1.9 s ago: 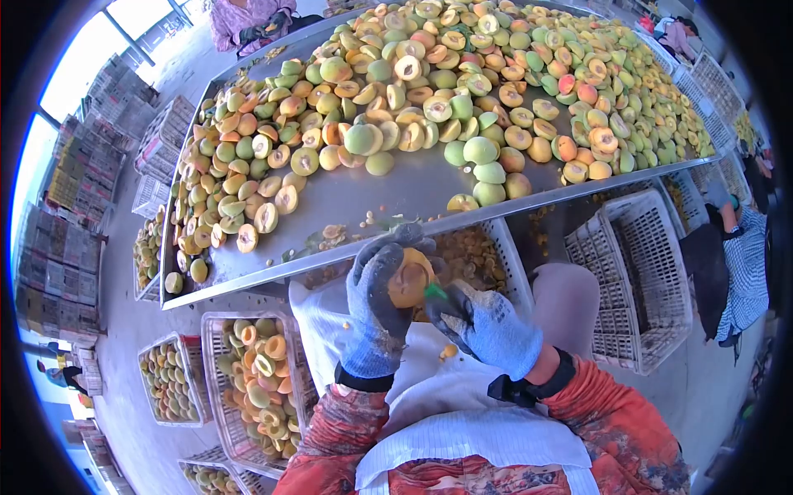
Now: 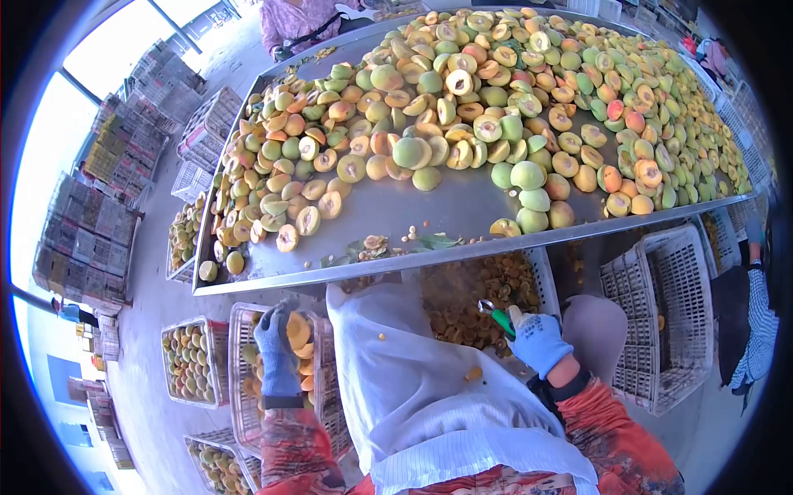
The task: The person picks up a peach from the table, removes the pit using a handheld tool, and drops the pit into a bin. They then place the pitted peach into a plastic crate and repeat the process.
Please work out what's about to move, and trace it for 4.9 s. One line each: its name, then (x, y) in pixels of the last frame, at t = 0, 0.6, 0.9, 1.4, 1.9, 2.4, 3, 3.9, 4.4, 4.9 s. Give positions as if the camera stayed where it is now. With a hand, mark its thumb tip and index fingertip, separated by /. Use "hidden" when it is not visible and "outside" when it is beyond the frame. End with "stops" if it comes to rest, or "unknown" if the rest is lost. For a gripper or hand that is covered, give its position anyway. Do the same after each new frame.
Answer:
green-handled pitting tool: (501, 318) (494, 311) (455, 291) (443, 319) (467, 326) (502, 322) (486, 323) (419, 310) (418, 334) (423, 335)
orange peach half: (330, 205) (357, 199) (384, 247) (423, 300) (457, 302) (365, 301) hidden hidden hidden hidden
orange peach half: (287, 238) (287, 238) (287, 238) (287, 238) (287, 238) (287, 238) (271, 222) (392, 296) (390, 310) (410, 302)
left hand: (288, 311)/(293, 305) (365, 210)/(350, 187) (367, 228)/(389, 215) (409, 269)/(426, 261) (457, 273)/(466, 275) (349, 271)/(370, 277) (295, 237)/(281, 232) (378, 278)/(385, 263) (375, 284)/(386, 273) (402, 276)/(406, 264)
right hand: (499, 340)/(509, 317) (489, 330)/(501, 307) (457, 311)/(465, 282) (451, 342)/(456, 306) (460, 352)/(466, 322) (504, 352)/(494, 336) (479, 340)/(490, 318) (440, 324)/(435, 291) (419, 359)/(420, 331) (414, 376)/(411, 359)

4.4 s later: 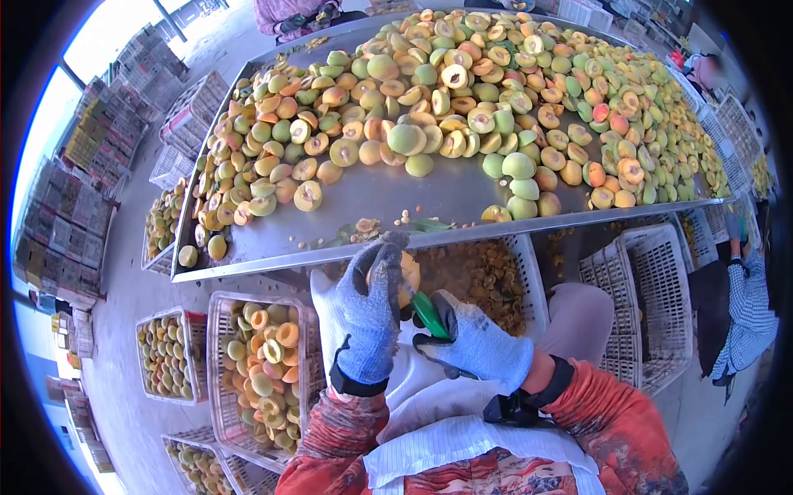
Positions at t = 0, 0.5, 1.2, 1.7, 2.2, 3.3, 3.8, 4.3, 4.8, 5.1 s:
green-handled pitting tool: (425, 309) (436, 305) (497, 271) (468, 290) (435, 296) (480, 303) (443, 283) (440, 301) (444, 287) (439, 306)
orange peach half: (406, 277) (426, 271) (440, 248) (441, 279) (419, 278) hidden hidden hidden hidden hidden
yellow-green peach half: (309, 196) (309, 196) (309, 196) (309, 196) (309, 196) (358, 203) (416, 265) (423, 280) (430, 268) (428, 279)
left hand: (387, 254)/(395, 245) (413, 247)/(414, 237) (422, 247)/(428, 224) (455, 294)/(453, 262) (400, 249)/(416, 243) (355, 201)/(347, 182) (397, 249)/(408, 231) (411, 259)/(412, 244) (408, 246)/(411, 233) (419, 249)/(426, 242)
right hand: (426, 335)/(427, 306) (429, 347)/(423, 332) (492, 293)/(492, 281) (469, 310)/(477, 272) (450, 320)/(443, 281) (482, 317)/(484, 294) (445, 308)/(457, 271) (439, 326)/(450, 299) (450, 317)/(458, 274) (436, 340)/(447, 292)

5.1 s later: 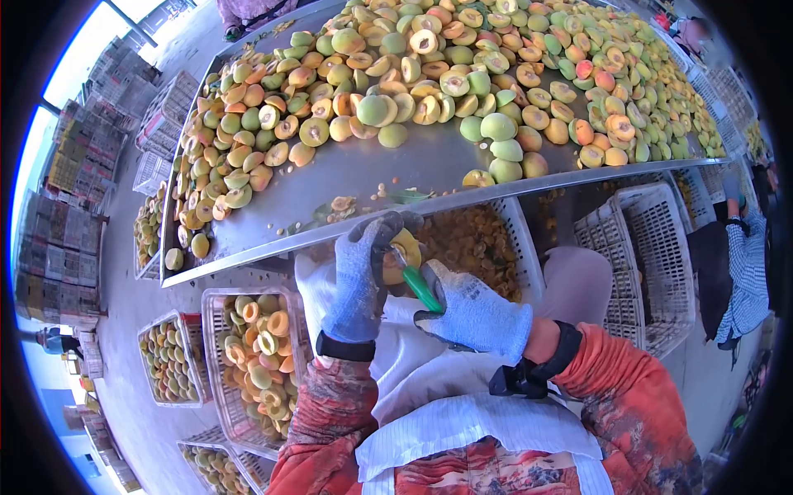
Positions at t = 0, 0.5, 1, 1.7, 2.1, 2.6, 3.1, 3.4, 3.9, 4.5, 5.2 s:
green-handled pitting tool: (418, 283) (431, 282) (459, 259) (437, 268) (384, 294) (379, 284) (345, 297) (331, 307) (336, 302) (346, 296) (410, 276)
yellow-green peach half: (401, 255) (410, 245) (435, 239) (416, 245) (320, 294) (245, 353) hidden hidden hidden hidden hidden
left hand: (386, 224)/(397, 215) (399, 224)/(405, 206) (440, 249)/(426, 212) (399, 216)/(413, 203) (307, 267)/(315, 252) (276, 330)/(248, 316) (273, 397)/(257, 379) (260, 412)/(243, 404) (240, 339)/(223, 332) (291, 386)/(273, 378) (291, 382)/(287, 378)
right hand: (417, 321)/(427, 266) (444, 319)/(423, 303) (452, 276)/(457, 254) (435, 288)/(445, 261) (381, 318)/(376, 295) (372, 298)/(374, 285) (339, 304)/(344, 295) (327, 317)/(331, 306) (332, 314)/(337, 302) (342, 309)/(347, 298) (402, 287)/(409, 278)

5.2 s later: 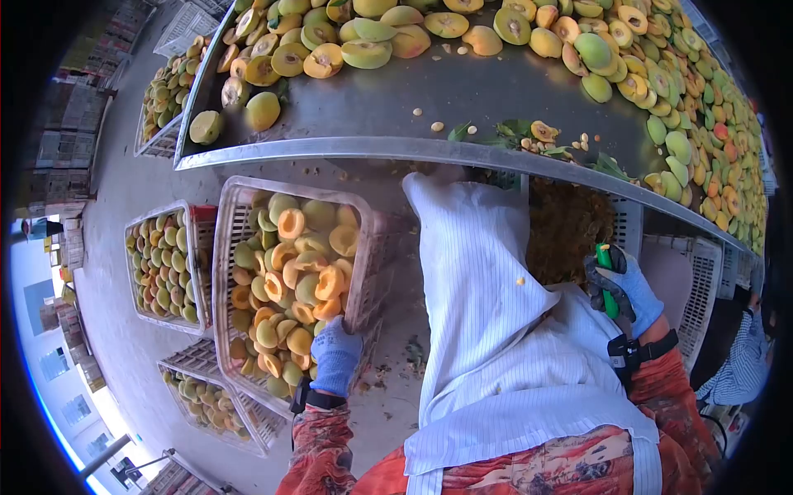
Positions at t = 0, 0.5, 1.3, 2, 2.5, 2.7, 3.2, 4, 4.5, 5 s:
green-handled pitting tool: (603, 261) (592, 257) (590, 248) (594, 255) (590, 254) (592, 253) (589, 258) (595, 259) (593, 259) (584, 277)
pale pink plastic crate of peach halves: (295, 287) (310, 287) (312, 279) stops
left hand: (358, 333)/(349, 325) (364, 317)/(352, 310) (374, 238)/(373, 218) (322, 215)/(306, 204) (307, 219)/(293, 211) (331, 226)/(323, 215) (310, 217)/(279, 202) (361, 224)/(348, 213) (350, 298)/(321, 273) (305, 384)/(290, 377)
right hand: (595, 271)/(594, 259) (584, 265)/(582, 255) (579, 256)/(580, 249) (584, 258)/(585, 254) (579, 262)/(582, 256) (582, 262)/(583, 255) (579, 266)/(581, 258) (583, 269)/(585, 260) (581, 268)/(581, 261) (573, 283)/(573, 277)

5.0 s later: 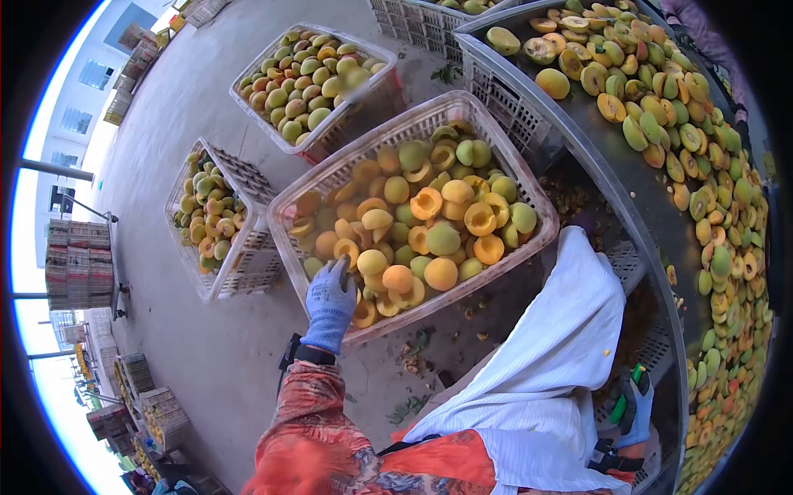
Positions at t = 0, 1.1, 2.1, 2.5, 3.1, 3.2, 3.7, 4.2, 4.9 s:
green-handled pitting tool: (634, 377) (642, 386) (724, 346) (747, 327) (734, 275) (728, 277) (734, 375) (673, 423) (661, 416)
green peach half: hidden hidden hidden hidden hidden hidden hidden (691, 327) (671, 396)
left hand: (359, 282)/(350, 265) (416, 165)/(386, 145) (598, 76)/(595, 57) (669, 136)/(670, 126) (686, 207)/(694, 190) (684, 236)/(695, 218) (695, 329)/(702, 308) (689, 334)/(695, 319) (688, 380)/(685, 378)
right hand: (626, 376)/(626, 373) (632, 386)/(635, 380) (715, 349)/(723, 342) (743, 324)/(748, 322) (730, 281)/(734, 276) (726, 286)/(731, 280) (728, 380)/(736, 371) (668, 431)/(670, 421) (646, 429)/(669, 414)

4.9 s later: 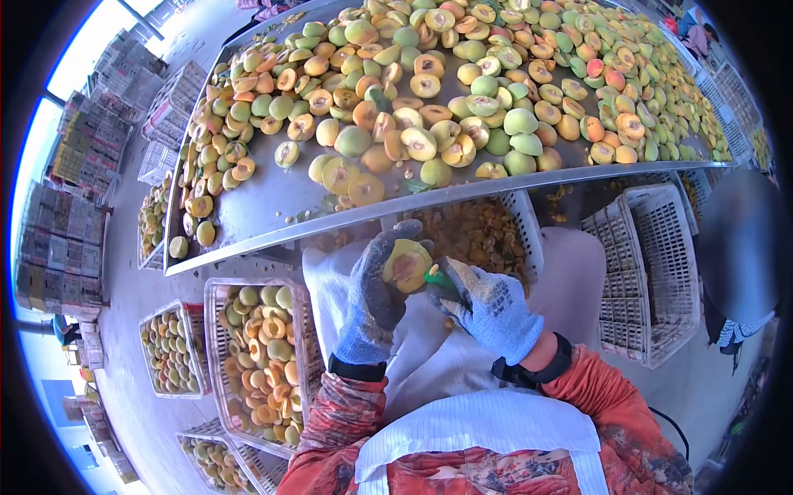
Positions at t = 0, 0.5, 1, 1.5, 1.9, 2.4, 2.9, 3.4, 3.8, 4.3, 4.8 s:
green-handled pitting tool: (437, 278) (431, 309) (427, 270) (405, 287) (423, 276) (438, 275) (475, 229) (442, 277) (468, 249) (467, 245) (426, 285)
green peach half: (406, 265) (406, 291) (410, 248) (390, 250) (409, 238) (432, 240) (409, 219) (429, 248) (410, 210) (422, 251) (338, 278)
left hand: (385, 242)/(408, 229) (402, 275)/(408, 255) (390, 231)/(390, 221) (380, 220)/(385, 219) (395, 216)/(402, 211) (421, 217)/(432, 207) (379, 199)/(402, 187) (422, 218)/(433, 217) (383, 184)/(407, 175) (420, 238)/(425, 224) (326, 264)/(333, 252)
right hand: (441, 305)/(448, 262) (434, 328)/(438, 299) (433, 296)/(436, 262) (401, 327)/(401, 297) (418, 314)/(416, 281) (442, 310)/(430, 292) (468, 250)/(473, 246) (450, 297)/(452, 268) (466, 274)/(449, 277) (458, 271)/(466, 234) (421, 307)/(420, 287)

